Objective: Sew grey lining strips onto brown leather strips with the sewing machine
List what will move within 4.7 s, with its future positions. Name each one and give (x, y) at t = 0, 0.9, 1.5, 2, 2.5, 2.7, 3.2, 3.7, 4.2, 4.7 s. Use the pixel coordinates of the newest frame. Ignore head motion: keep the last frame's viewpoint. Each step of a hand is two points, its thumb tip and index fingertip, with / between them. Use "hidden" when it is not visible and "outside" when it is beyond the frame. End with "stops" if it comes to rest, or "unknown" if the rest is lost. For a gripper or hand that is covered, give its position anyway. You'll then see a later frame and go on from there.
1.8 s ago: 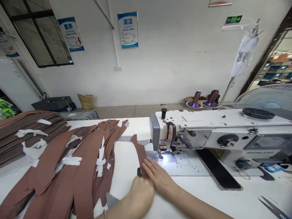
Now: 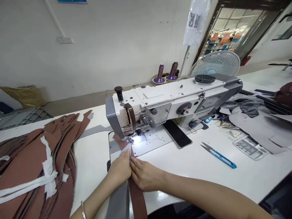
brown leather strip: (136, 195) (137, 190) (136, 175) (136, 162) (137, 189) (137, 192) (136, 191) (134, 189) (131, 188) (129, 186)
narrow grey lining strip: (119, 198) (123, 188) (122, 188) (125, 194) (127, 192) (128, 190) (127, 189) (125, 187) (122, 186) (121, 187)
left hand: (126, 163)/(129, 150) (128, 158)/(131, 144) (127, 158)/(131, 145) (130, 161)/(131, 149) (131, 156)/(133, 147) (130, 156)/(133, 147) (131, 152)/(133, 145) (130, 152)/(133, 144) (131, 152)/(132, 145) (129, 154)/(132, 145)
right hand: (132, 176)/(129, 168) (135, 171)/(132, 165) (135, 216)/(139, 210) (134, 184)/(134, 180) (134, 175)/(132, 171) (133, 173)/(132, 169) (134, 170)/(133, 165) (134, 168)/(131, 163) (133, 172)/(130, 165) (128, 178)/(129, 170)

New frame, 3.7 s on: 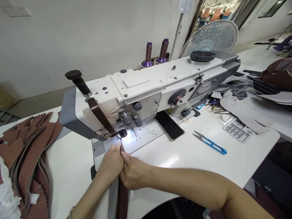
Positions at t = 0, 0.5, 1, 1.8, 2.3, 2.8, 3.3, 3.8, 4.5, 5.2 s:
brown leather strip: (123, 196) (119, 196) (117, 194) (108, 187) (113, 179) (122, 147) (122, 150) hidden hidden hidden
narrow grey lining strip: (113, 196) (109, 196) (107, 197) (113, 144) (113, 142) (115, 142) (116, 142) (117, 141) (118, 142) (119, 144)
left hand: (117, 153)/(120, 143) (117, 154)/(120, 143) (116, 156)/(120, 144) (114, 157)/(122, 154) (116, 153)/(123, 154) (117, 152)/(122, 152) (117, 155)/(121, 156) (116, 149)/(121, 145) (118, 148)/(121, 146) (116, 147)/(120, 144)
right hand: (122, 172)/(119, 166) (121, 176)/(118, 168) (115, 185)/(117, 175) (119, 176)/(116, 169) (120, 173)/(118, 168) (122, 162)/(117, 157) (124, 166)/(119, 160) (125, 158)/(119, 152) (124, 157)/(119, 153) (125, 154)/(120, 149)

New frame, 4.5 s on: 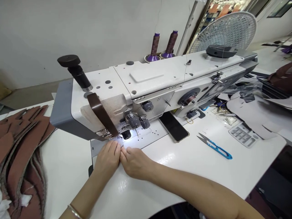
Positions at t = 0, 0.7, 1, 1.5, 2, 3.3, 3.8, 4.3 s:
narrow grey lining strip: (119, 141) (120, 144) (56, 101) (57, 106) (62, 108) hidden outside outside
left hand: (119, 149)/(121, 146) (117, 147)/(120, 144) (114, 146)/(119, 144) (110, 143)/(115, 142) (111, 143)/(115, 143) unknown
right hand: (125, 158)/(119, 153) (126, 155)/(120, 149) (127, 155)/(120, 148) (128, 156)/(121, 148) (128, 156)/(121, 149) (130, 155)/(121, 150) (126, 161)/(114, 155) (93, 207)/(95, 204)

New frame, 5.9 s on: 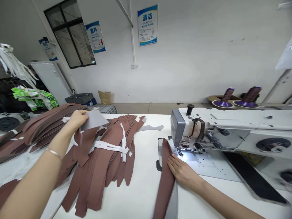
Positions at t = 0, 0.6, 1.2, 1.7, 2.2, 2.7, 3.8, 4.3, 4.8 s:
brown leather strip: (166, 181) (168, 198) (174, 199) (179, 196) (182, 194) (182, 194) (177, 191) (175, 189) (175, 189)
narrow grey lining strip: (173, 201) outside (185, 215) (191, 212) (195, 209) (195, 208) (186, 205) (185, 203) (183, 202)
wide curved grey lining strip: (90, 126) (149, 168) (131, 158) (147, 167) (150, 165) (149, 165) (165, 188) (163, 186) (162, 185)
left hand: (88, 115)/(89, 115) (141, 159)/(149, 156) (170, 165)/(173, 160) (173, 163)/(176, 158) (177, 160)/(179, 157) (178, 159)/(179, 157) (179, 159)/(182, 158) stops
right hand: (171, 167)/(166, 162) (174, 182)/(174, 185) (179, 177)/(177, 174) (182, 174)/(180, 172) (184, 169)/(183, 170) (185, 168)/(182, 167) stops

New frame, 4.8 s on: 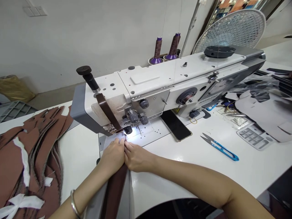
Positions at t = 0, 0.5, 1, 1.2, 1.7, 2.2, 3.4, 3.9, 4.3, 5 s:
brown leather strip: (116, 187) (117, 186) (116, 186) (118, 182) (126, 184) (130, 184) (120, 166) (122, 159) (120, 153) (124, 139)
wide curved grey lining strip: (98, 201) (99, 198) (102, 195) (105, 192) (106, 188) (107, 181) (119, 137) (122, 140) (123, 140) (124, 137)
left hand: (120, 148)/(124, 140) (121, 147)/(126, 140) (120, 149)/(126, 145) (120, 149)/(126, 143) (121, 148)/(126, 141) (119, 149)/(126, 141) (120, 143)/(125, 143) (115, 144)/(124, 143) (120, 143)/(125, 141) (119, 140)/(123, 139)
right hand: (124, 155)/(123, 153) (123, 155)/(123, 153) (123, 156)/(124, 154) (123, 156)/(124, 154) (123, 157)/(124, 155) (122, 156)/(125, 155) (122, 154)/(122, 149) (124, 155)/(124, 151) (126, 154)/(125, 155) (123, 154)/(119, 149)

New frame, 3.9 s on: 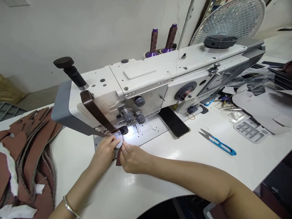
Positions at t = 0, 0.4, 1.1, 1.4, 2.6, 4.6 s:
brown leather strip: (119, 159) (116, 153) (121, 139) hidden hidden hidden
wide curved grey lining strip: (118, 140) (119, 140) (120, 137) (120, 136) (65, 112) hidden
left hand: (111, 145)/(120, 143) (116, 143)/(122, 141) (116, 140)/(120, 139) (114, 139)/(118, 137) (113, 138)/(118, 136) unknown
right hand: (121, 155)/(121, 151) (123, 155)/(122, 156) (120, 155)/(116, 149) (120, 155)/(114, 147) (121, 156)/(114, 147) unknown

